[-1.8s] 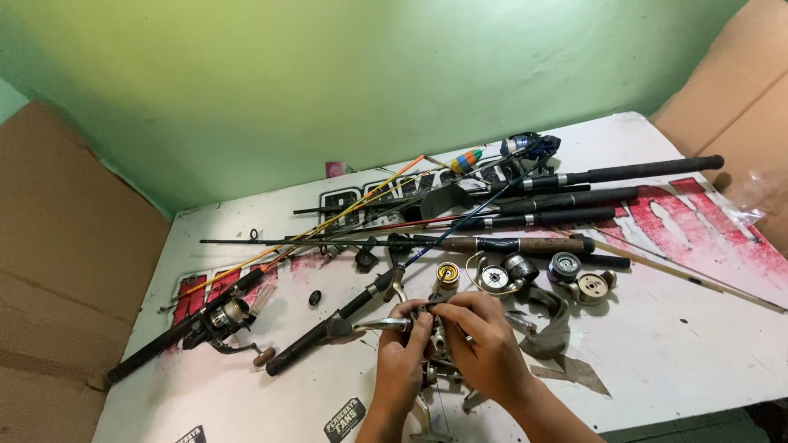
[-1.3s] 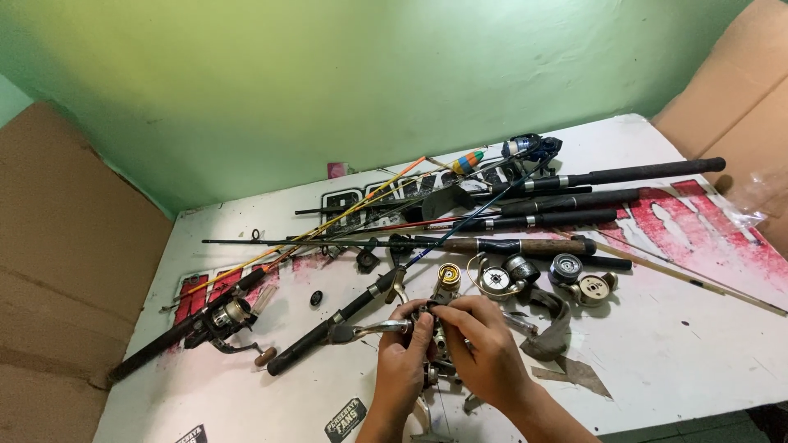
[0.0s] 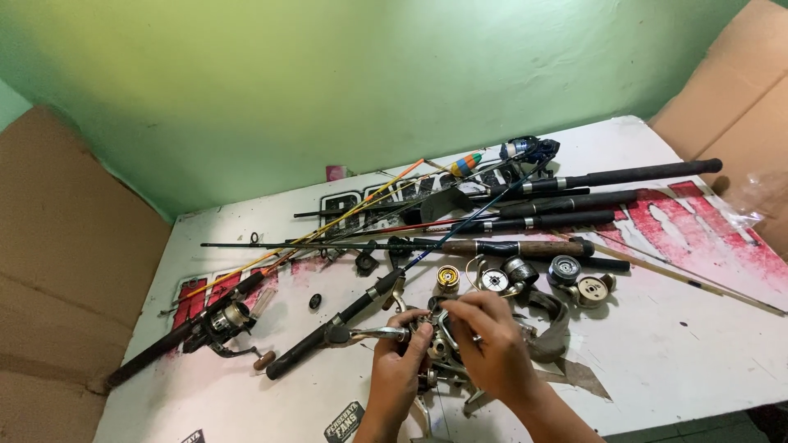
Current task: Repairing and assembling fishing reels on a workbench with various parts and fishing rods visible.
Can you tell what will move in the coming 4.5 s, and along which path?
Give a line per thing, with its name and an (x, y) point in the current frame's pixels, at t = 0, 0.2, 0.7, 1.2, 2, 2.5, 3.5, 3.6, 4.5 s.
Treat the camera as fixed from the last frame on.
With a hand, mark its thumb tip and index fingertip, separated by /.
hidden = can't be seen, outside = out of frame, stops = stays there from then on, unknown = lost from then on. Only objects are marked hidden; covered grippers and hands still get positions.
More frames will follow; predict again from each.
small dark sandpaper strip: (443, 314) (438, 316) (477, 286) (450, 320) (452, 322) (449, 326) (454, 320) (458, 316) (440, 331)
left hand: (427, 329)/(430, 316) (426, 327)/(428, 315) (423, 330)/(425, 319) (436, 343)/(439, 335) (434, 343)/(440, 337) (437, 342)/(441, 338) (439, 344)/(444, 328) (441, 344)/(447, 329) (419, 318)/(429, 300)
right hand: (450, 318)/(444, 306) (447, 324)/(440, 310) (486, 305)/(480, 279) (456, 321)/(453, 322) (457, 329)/(456, 328) (453, 331)/(453, 333) (462, 324)/(457, 326) (466, 322)/(461, 323) (447, 339)/(443, 334)

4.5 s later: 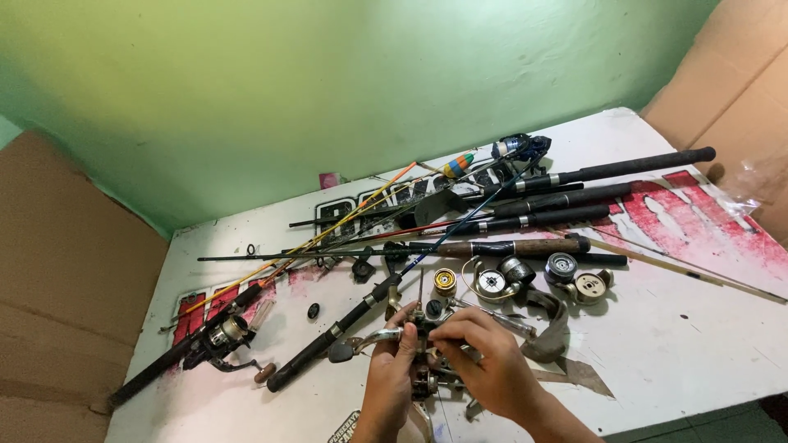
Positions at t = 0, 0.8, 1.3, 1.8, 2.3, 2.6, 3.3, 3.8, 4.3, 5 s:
small dark sandpaper strip: (431, 337) (428, 323) (428, 325) (427, 321) stops

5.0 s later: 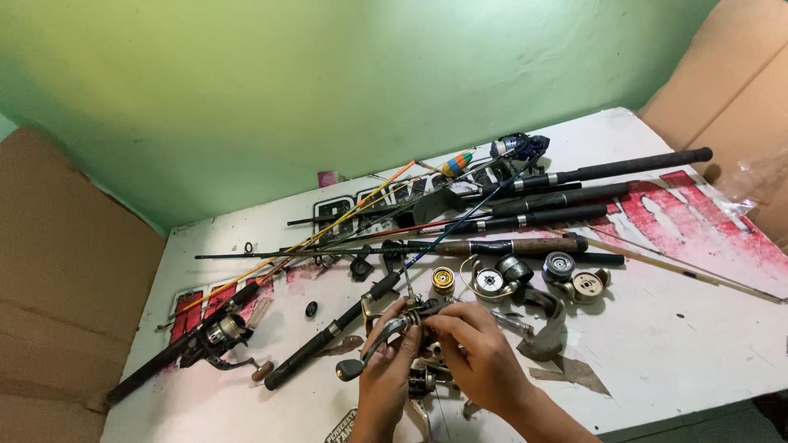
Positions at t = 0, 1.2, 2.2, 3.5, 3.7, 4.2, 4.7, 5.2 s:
right hand: (441, 336)/(428, 324) (436, 338)/(426, 325) (438, 340)/(425, 329) (432, 344)/(419, 340) (432, 349)/(419, 336) (430, 348)/(418, 340) (432, 342)/(421, 338) (433, 340)/(425, 331)

